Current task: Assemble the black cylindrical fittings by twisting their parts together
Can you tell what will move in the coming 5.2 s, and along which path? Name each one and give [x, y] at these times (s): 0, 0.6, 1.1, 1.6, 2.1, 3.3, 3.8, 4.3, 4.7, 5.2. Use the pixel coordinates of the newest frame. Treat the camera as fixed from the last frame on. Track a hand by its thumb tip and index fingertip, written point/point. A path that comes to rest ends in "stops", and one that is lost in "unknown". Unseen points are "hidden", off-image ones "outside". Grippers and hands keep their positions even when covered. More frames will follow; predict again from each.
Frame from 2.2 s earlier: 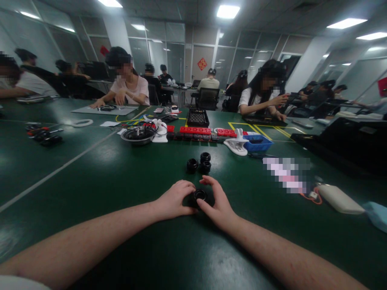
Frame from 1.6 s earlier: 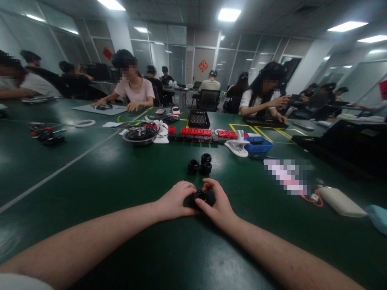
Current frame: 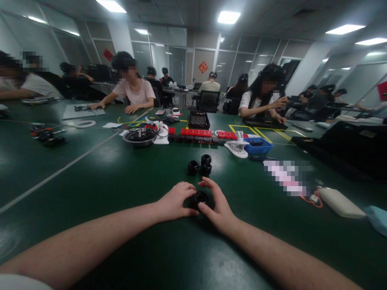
right hand: [200, 203]/[203, 179] [201, 204]/[200, 182] [198, 202]/[202, 183] [203, 204]/[200, 186] [198, 202]/[203, 183] [201, 202]/[201, 184] [200, 201]/[204, 181] [201, 203]/[201, 184] [203, 201]/[203, 180] [199, 202]/[202, 184]

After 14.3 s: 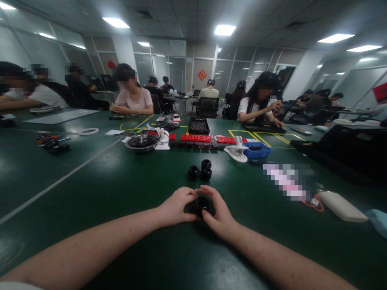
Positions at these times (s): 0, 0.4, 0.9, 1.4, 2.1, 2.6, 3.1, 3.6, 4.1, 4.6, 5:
black cylindrical fitting: [201, 205] [201, 205] [201, 205] [196, 201] [115, 171] stops
black cylindrical fitting: [206, 165] [206, 165] [206, 165] [206, 165] [206, 165] [206, 165] [206, 165] [212, 163] [228, 188] [203, 215] [196, 208]
left hand: [197, 219]/[201, 203] [199, 219]/[199, 206] [198, 219]/[200, 205] [193, 213]/[190, 200] [121, 176]/[111, 173] [125, 175]/[108, 157] [200, 241]/[210, 210] [208, 259]/[221, 226] [203, 226]/[206, 216] [205, 241]/[207, 207] [199, 228]/[196, 207]
right hand: [205, 211]/[201, 188] [197, 210]/[203, 188] [205, 211]/[202, 188] [205, 205]/[205, 185] [206, 203]/[205, 185] [213, 191]/[211, 176] [211, 157]/[212, 151] [210, 161]/[214, 148] [229, 188]/[226, 172] [207, 219]/[201, 199] [197, 220]/[198, 195]

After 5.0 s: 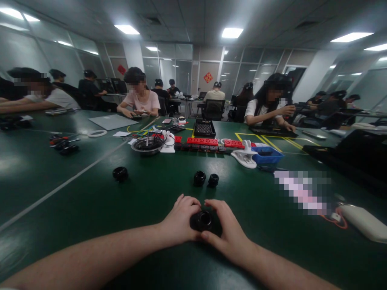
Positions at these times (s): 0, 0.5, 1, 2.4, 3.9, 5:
right hand: [203, 234]/[205, 205] [200, 231]/[206, 204] [206, 227]/[210, 194] [202, 229]/[207, 204] [206, 226]/[205, 206] [206, 225]/[207, 204]

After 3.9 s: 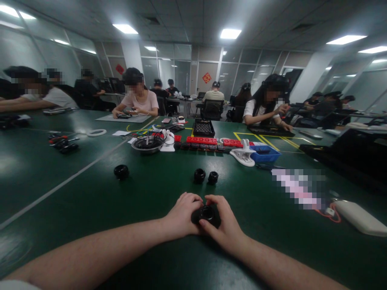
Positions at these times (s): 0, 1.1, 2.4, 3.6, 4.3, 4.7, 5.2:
right hand: [206, 219]/[206, 201] [206, 219]/[207, 199] [210, 221]/[204, 201] [211, 225]/[203, 205] [205, 218]/[207, 204] [209, 219]/[210, 193] [204, 218]/[212, 201]

